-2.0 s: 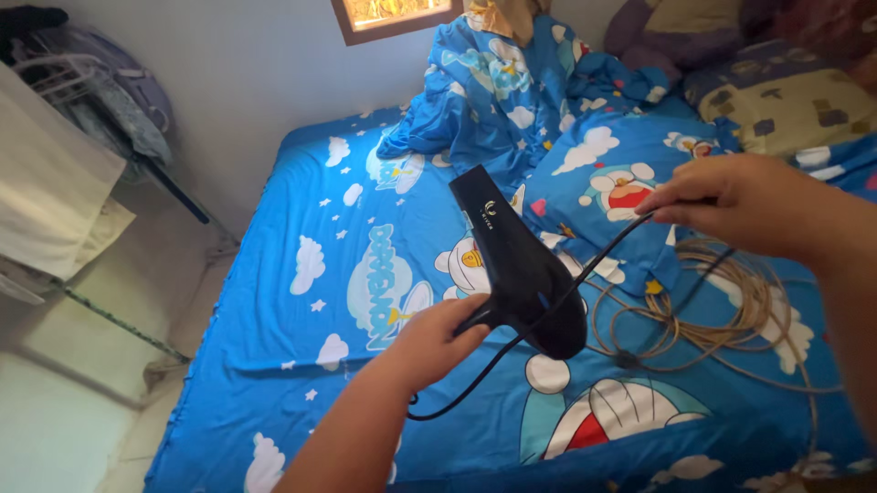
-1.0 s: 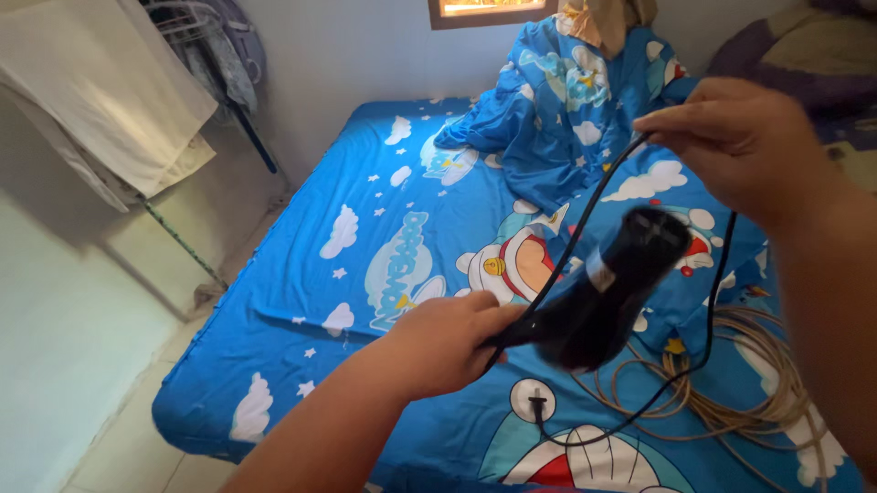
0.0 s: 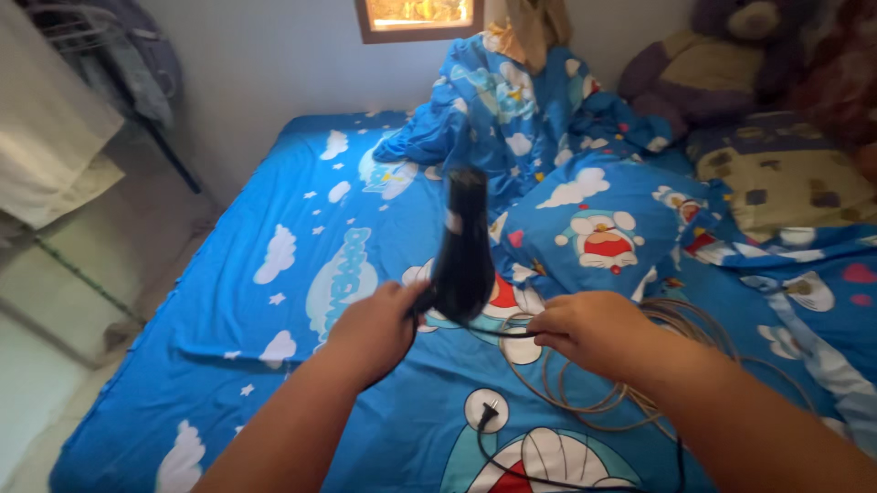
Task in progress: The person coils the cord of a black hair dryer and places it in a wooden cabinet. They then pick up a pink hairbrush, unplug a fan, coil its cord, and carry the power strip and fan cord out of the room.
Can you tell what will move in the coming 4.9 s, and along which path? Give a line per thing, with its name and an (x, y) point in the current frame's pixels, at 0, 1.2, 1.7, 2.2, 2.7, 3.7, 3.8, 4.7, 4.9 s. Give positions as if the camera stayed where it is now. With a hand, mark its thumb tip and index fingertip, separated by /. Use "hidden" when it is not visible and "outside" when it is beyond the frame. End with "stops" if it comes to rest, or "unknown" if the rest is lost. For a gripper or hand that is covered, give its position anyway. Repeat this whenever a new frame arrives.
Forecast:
black hair dryer: (462, 263) (543, 327) (429, 230) (460, 313) (530, 362) (443, 288) (451, 296) (535, 334) (520, 273)
left hand: (416, 317)/(425, 285) (446, 397)/(462, 326) (396, 313)/(396, 265) (407, 358)/(404, 332) (429, 402)/(441, 367) (403, 337)/(394, 320) (403, 347)/(401, 332) (434, 408)/(438, 361) (439, 385)/(434, 333)
right hand: (540, 344)/(532, 332) (570, 255)/(547, 231) (514, 369)/(507, 356) (543, 309)/(539, 292) (548, 232)/(534, 217) (521, 359)/(522, 345) (531, 347)/(530, 331) (567, 239)/(556, 233) (543, 282)/(540, 272)

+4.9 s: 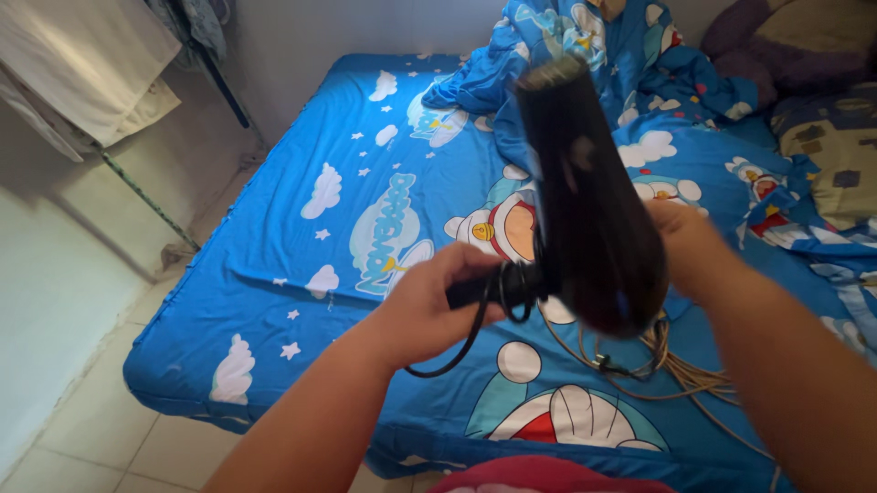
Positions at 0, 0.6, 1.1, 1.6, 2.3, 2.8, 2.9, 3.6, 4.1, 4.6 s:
black hair dryer: (592, 219) (452, 177) (516, 263) (582, 333) (564, 198) (496, 230) (498, 242) (540, 343) (623, 299) (455, 191)
left hand: (501, 318)/(498, 268) (435, 247)/(409, 225) (464, 304)/(460, 291) (484, 361)/(501, 328) (494, 298)/(484, 251) (459, 290)/(445, 268) (453, 296)/(448, 284) (467, 370)/(477, 341) (505, 359)/(521, 319) (431, 261)/(412, 239)
right hand: (609, 234)/(606, 224) (567, 327)/(555, 321) (597, 287)/(595, 265) (655, 199)/(645, 186) (572, 291)/(564, 280) (558, 346)/(552, 331) (565, 350)/(554, 334) (634, 226)/(631, 209) (591, 248)/(584, 240) (551, 335)/(551, 330)

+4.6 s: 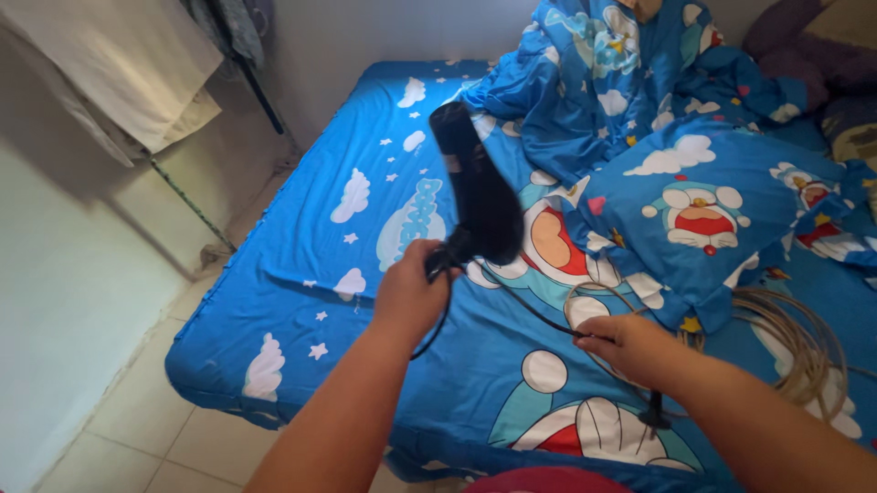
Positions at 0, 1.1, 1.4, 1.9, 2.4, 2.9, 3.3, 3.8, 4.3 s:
black hair dryer: (481, 199) (581, 355) (618, 351) (546, 229) (539, 259) (600, 268) (604, 273) (649, 415) (697, 480)
left hand: (455, 268)/(437, 246) (495, 375)/(507, 348) (514, 385)/(528, 347) (496, 308)/(488, 271) (498, 316)/(484, 288) (536, 358)/(524, 310) (523, 373)/(518, 314) (537, 444)/(555, 424) (595, 483)/(612, 464)
right hand: (577, 346)/(577, 340) (623, 223)/(629, 208) (632, 232)/(629, 227) (602, 340)/(594, 319) (600, 349)/(579, 327) (546, 312)/(557, 259) (526, 307)/(536, 291) (555, 412)/(561, 401) outside

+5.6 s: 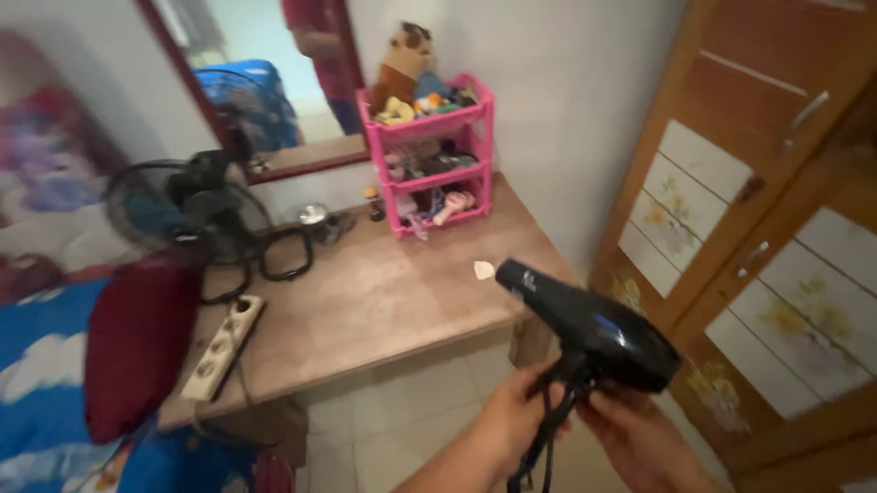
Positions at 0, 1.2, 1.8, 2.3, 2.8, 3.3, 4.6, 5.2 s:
black hair dryer: (592, 337) outside outside outside outside outside outside outside
left hand: (562, 383)/(566, 369) outside outside outside outside outside outside outside
right hand: (600, 395)/(595, 372) outside outside outside outside outside outside outside

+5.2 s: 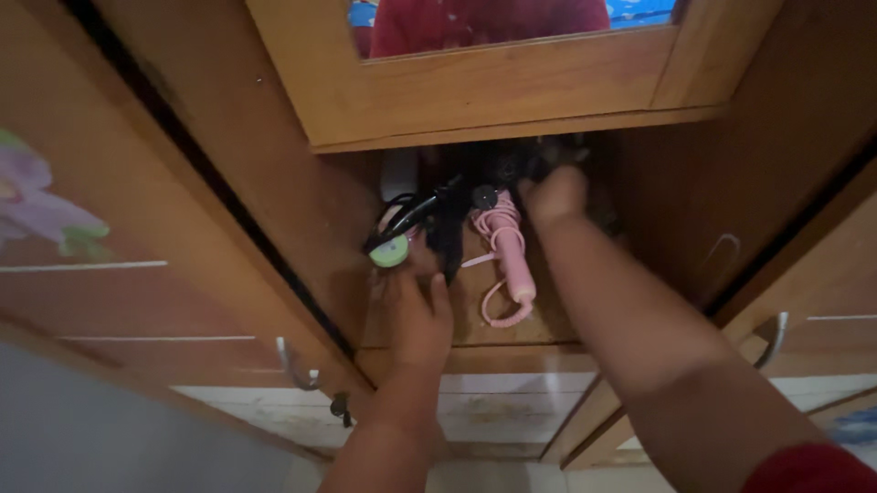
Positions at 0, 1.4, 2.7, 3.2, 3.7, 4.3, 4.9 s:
left hand: (438, 278)/(421, 272) (435, 284)/(424, 277) (437, 285)/(429, 284) (437, 348)/(422, 340) outside outside unknown
right hand: (520, 183)/(540, 149) (587, 205)/(596, 185) (557, 181)/(568, 168) (556, 230)/(557, 227) (514, 327)/(515, 322) outside outside

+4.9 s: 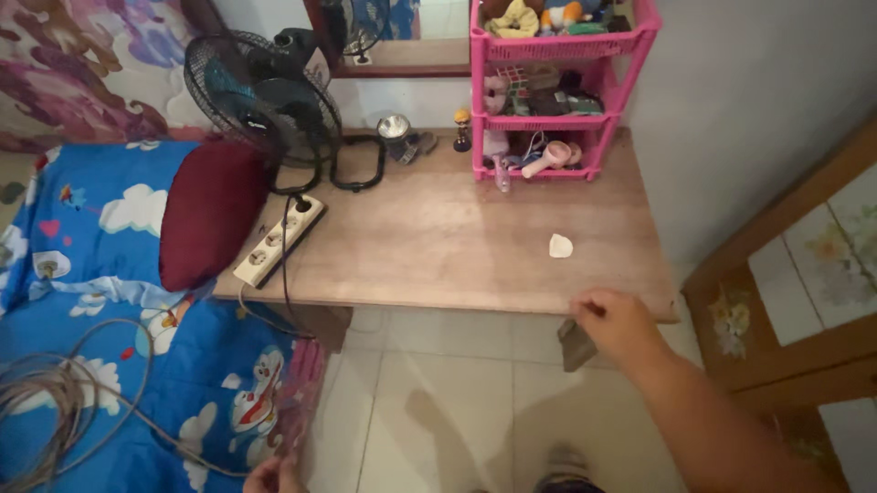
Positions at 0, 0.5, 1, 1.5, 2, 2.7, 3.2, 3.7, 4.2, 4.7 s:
pink hairbrush: (497, 153) (497, 153) (497, 153) (503, 154) (515, 162) (452, 204) (463, 192) (482, 195) (465, 217) (457, 214)
left hand: (285, 437)/(273, 447) (311, 357)/(303, 356) (378, 260)/(371, 257) (388, 230)/(384, 227) (439, 200)/(437, 195) (438, 193)/(440, 198) (439, 186)/(440, 186) (443, 188)/(446, 198) (441, 221)/(435, 213) (431, 216)/(424, 212)
right hand: (577, 307)/(579, 301) (552, 247)/(547, 249) (511, 190)/(512, 187) (506, 173)/(506, 173) (549, 201)/(548, 204) (510, 216)/(506, 220) (490, 231)/(490, 228) (522, 226)/(516, 211) (517, 219)/(515, 205) (534, 180)/(536, 177)

